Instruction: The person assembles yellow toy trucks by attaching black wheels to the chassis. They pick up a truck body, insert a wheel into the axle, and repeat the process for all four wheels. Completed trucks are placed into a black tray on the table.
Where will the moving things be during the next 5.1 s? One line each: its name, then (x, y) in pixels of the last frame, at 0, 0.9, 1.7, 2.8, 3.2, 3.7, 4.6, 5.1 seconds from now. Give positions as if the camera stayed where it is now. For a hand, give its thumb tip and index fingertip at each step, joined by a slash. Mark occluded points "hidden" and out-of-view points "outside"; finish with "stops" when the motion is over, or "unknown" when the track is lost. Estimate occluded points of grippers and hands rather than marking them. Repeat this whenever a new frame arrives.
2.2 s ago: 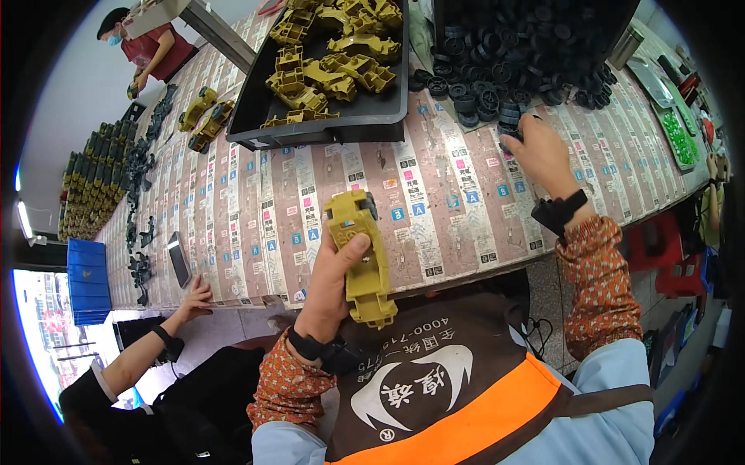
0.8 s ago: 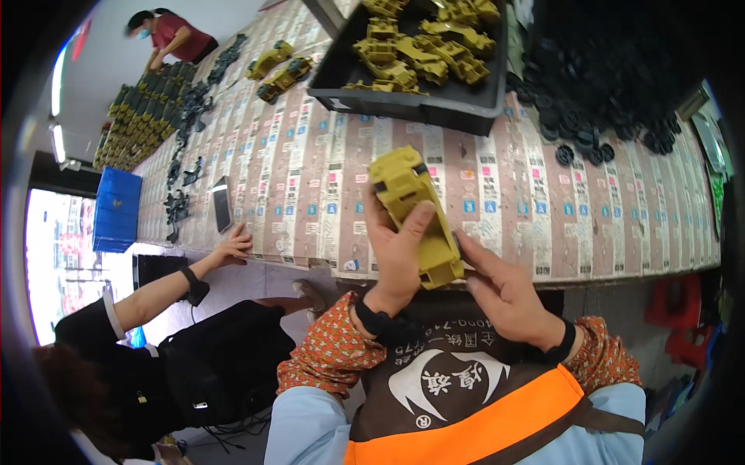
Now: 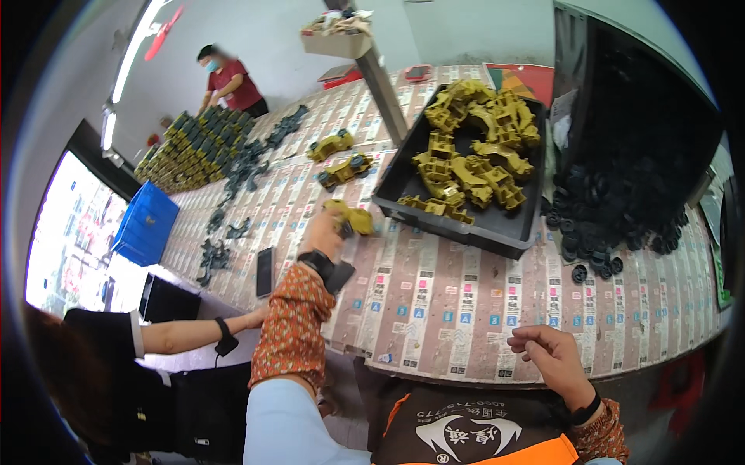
yellow toy truck body: (349, 217) (352, 184) stops
yellow toy truck body: (438, 155) (467, 173) (463, 315) (475, 353) (485, 354) (496, 356) (478, 316) (479, 318)
black toy wheel: (579, 274) (579, 274) (566, 301) (515, 325) (518, 325) (510, 308) (493, 275) (493, 279)
black toy wheel: hidden hidden hidden hidden hidden hidden (525, 329) (508, 341)
left hand: (341, 220)/(340, 208) (460, 178)/(465, 151) (435, 273)/(478, 279) (483, 338)/(482, 317) (493, 347)/(487, 314) (507, 346)/(500, 311) (485, 299)/(493, 291) (490, 306)/(485, 290)
right hand: (529, 344)/(517, 334) (598, 307)/(596, 301) (572, 305)/(568, 293) (516, 332)/(511, 306) (511, 343)/(514, 310) (554, 324)/(545, 300) (526, 337)/(527, 317) (514, 356)/(512, 331)

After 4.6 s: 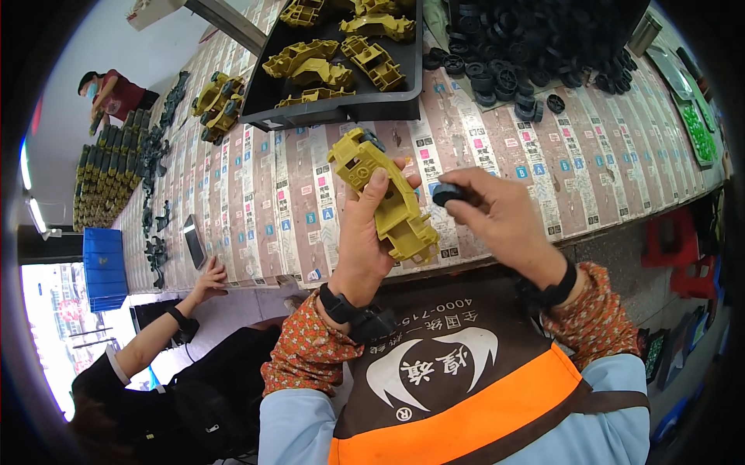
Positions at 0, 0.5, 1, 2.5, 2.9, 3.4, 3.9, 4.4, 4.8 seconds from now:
yellow toy truck body: (383, 195) (382, 197) (393, 202) (401, 206) (414, 215) (433, 229) (395, 202) (375, 185) (370, 189)
black toy wheel: (372, 141) (372, 145) (392, 148) hidden hidden hidden hidden hidden hidden
black toy wheel: (448, 194) (431, 214) (433, 233) hidden hidden hidden hidden hidden hidden
black toy wheel: hidden hidden hidden (456, 148) (437, 173) (453, 200) (405, 160) (369, 136) (363, 142)
black toy wheel: (555, 103) (555, 103) (555, 103) (555, 103) (555, 103) (555, 103) (553, 105) (435, 205) (432, 210)
left hand: (378, 173)/(392, 161) (385, 178)/(379, 162) (406, 186)/(390, 166) (389, 177)/(408, 169) (423, 199)/(395, 162) (448, 220)/(418, 171) (391, 171)/(387, 156) (367, 161)/(352, 145) (363, 171)/(335, 151)
right hand: (454, 204)/(446, 179) (446, 231)/(432, 202) (447, 261)/(424, 230) (462, 148)/(465, 137) (440, 186)/(436, 164) (464, 220)/(455, 192) (557, 106)/(560, 94) (442, 217)/(437, 195) (440, 219)/(435, 197)

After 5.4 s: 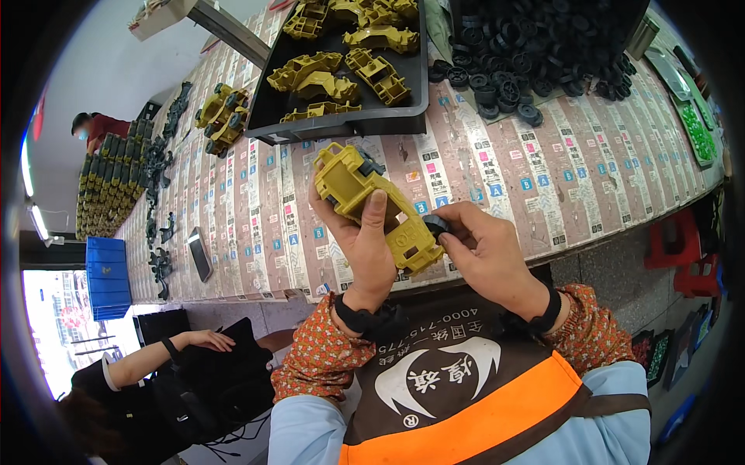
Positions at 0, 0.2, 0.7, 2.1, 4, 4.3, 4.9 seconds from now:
yellow toy truck body: (377, 208) (371, 210) (284, 211) (215, 117) stops
yellow toy truck body: (303, 69) (303, 69) (303, 69) (255, 97) (404, 249) (412, 251) (423, 254)
black toy wheel: (435, 226) (427, 232) (322, 223) hidden hidden hidden hidden
black toy wheel: hidden hidden hidden (515, 93) (432, 201) (435, 206) (434, 215)
left hand: (378, 195)/(328, 168) (379, 199)/(319, 174) (273, 184)/(270, 180) (217, 117)/(264, 98) (403, 226)/(411, 212) (417, 233)/(410, 211) (428, 242)/(409, 206)
right hand: (447, 238)/(440, 217) (451, 250)/(433, 224) (433, 240)/(410, 215) (518, 102)/(519, 84) (438, 209)/(430, 193) (440, 214)/(431, 200) (456, 243)/(440, 211)

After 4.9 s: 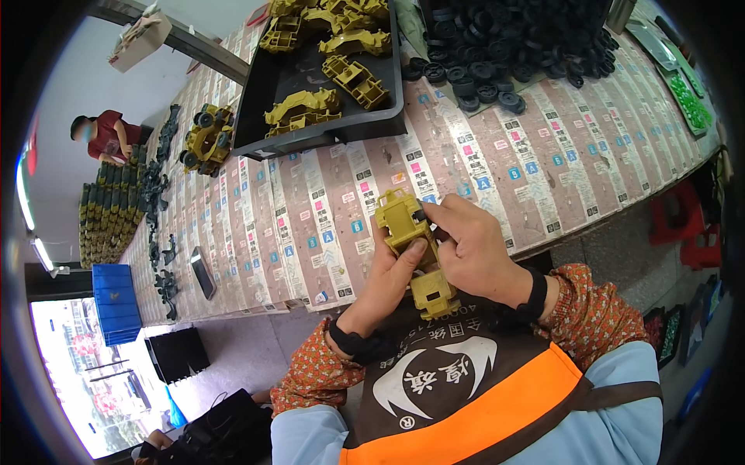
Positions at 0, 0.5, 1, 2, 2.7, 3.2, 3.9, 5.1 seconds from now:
yellow toy truck body: (416, 255) (379, 229) (367, 222) (360, 224) (391, 210) (388, 214) (409, 226) (417, 250)
black toy wheel: (421, 215) (396, 183) (376, 177) (365, 175) (392, 175) (408, 175) hidden hidden
black toy wheel: hidden (461, 91) (480, 167) (427, 245) (436, 238) (424, 257) hidden hidden
black toy wheel: hidden hidden hidden hidden hidden (511, 93) (462, 172) (435, 214)
left hand: (419, 242)/(398, 207) (386, 216)/(375, 190) (376, 214)/(377, 193) (387, 219)/(372, 199) (407, 213)/(382, 189) (391, 213)/(396, 192) (356, 242)/(362, 182) (429, 233)/(392, 188)
right hand: (446, 241)/(427, 210) (468, 106)/(458, 98) (488, 153)/(484, 142) (439, 259)/(423, 225) (451, 232)/(429, 214) (512, 97)/(507, 87) (465, 179)/(461, 172) (443, 232)/(433, 207)

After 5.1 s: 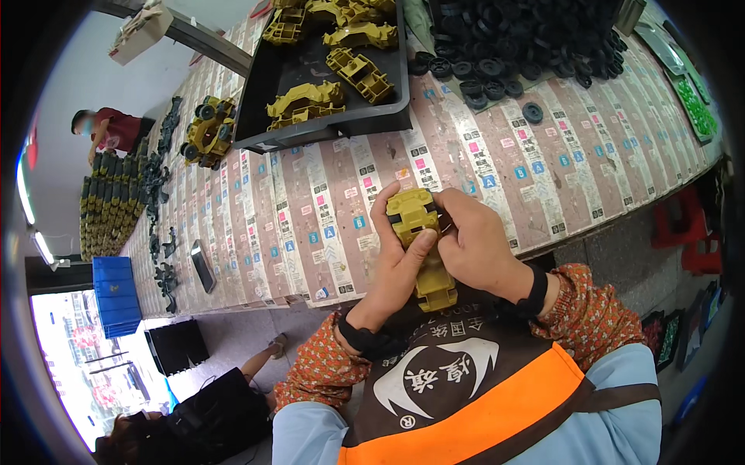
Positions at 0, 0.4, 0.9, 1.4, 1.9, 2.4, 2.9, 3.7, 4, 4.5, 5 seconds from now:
yellow toy truck body: (420, 250) (407, 236) (369, 220) (360, 226) (326, 237) (204, 163) (187, 175) stops
yellow toy truck body: (305, 96) (305, 96) (305, 96) (305, 96) (305, 96) (305, 96) (321, 92) (310, 199) (384, 229) (405, 241) (421, 245)
black toy wheel: (439, 212) (409, 180) (360, 161) (359, 166) (348, 178) hidden hidden hidden hidden hidden hidden
black toy wheel: (532, 113) (530, 113) (432, 231) (425, 235) hidden hidden hidden hidden hidden hidden hidden
black toy wheel: hidden hidden hidden hidden hidden hidden hidden (471, 94) (498, 150) (447, 180) (442, 193)
left hand: (433, 231)/(395, 185) (414, 209)/(375, 167) (375, 190)/(327, 164) (383, 198)/(318, 168) (377, 206)/(301, 178) (214, 161)/(211, 155) (305, 102)/(317, 65) (295, 190)/(324, 152) (364, 204)/(390, 185) (393, 212)/(408, 202) (421, 223)/(410, 198)
right hand: (446, 230)/(437, 205) (529, 120)/(521, 92) (448, 247)/(423, 214) (441, 245)/(424, 212) (444, 275)/(410, 227) (488, 232)/(469, 223) (512, 223)/(498, 214) (472, 86)/(470, 79) (509, 145)/(500, 126) (458, 195)/(441, 164) (450, 208)/(436, 175)

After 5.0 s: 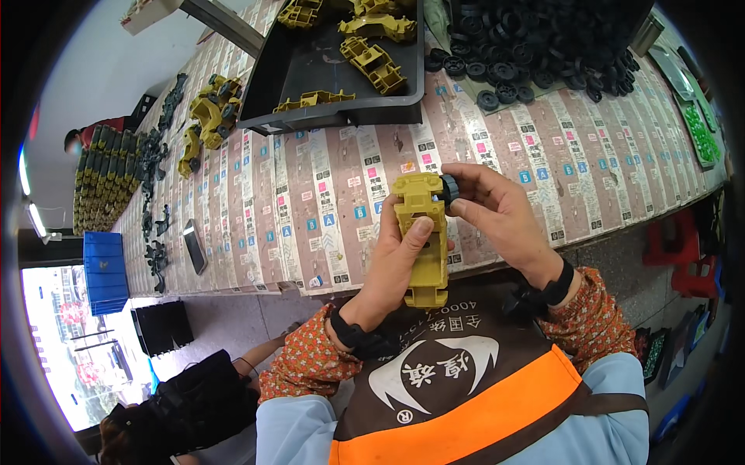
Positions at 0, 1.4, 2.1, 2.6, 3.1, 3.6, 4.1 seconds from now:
yellow toy truck body: (423, 239) (376, 210) (386, 203) (406, 204) (437, 184) (388, 186) (402, 206)
black toy wheel: (448, 189) (369, 155) (379, 151) (413, 149) (409, 218) (393, 247) (389, 263)
black toy wheel: (488, 101) (472, 111) (433, 225) (440, 230) (492, 188) (347, 161) (373, 160)
left hand: (426, 217)/(414, 191) (346, 182)/(389, 188) (370, 181)/(387, 171) (402, 175)/(401, 164) (361, 186)/(404, 154) (374, 172)/(398, 151) (367, 172)/(417, 170)
right hand: (455, 205)/(444, 171) (479, 118)/(471, 101) (447, 234)/(432, 205) (466, 241)/(434, 206) (486, 160)/(483, 151) (507, 79)/(502, 60) (505, 94)/(505, 73)

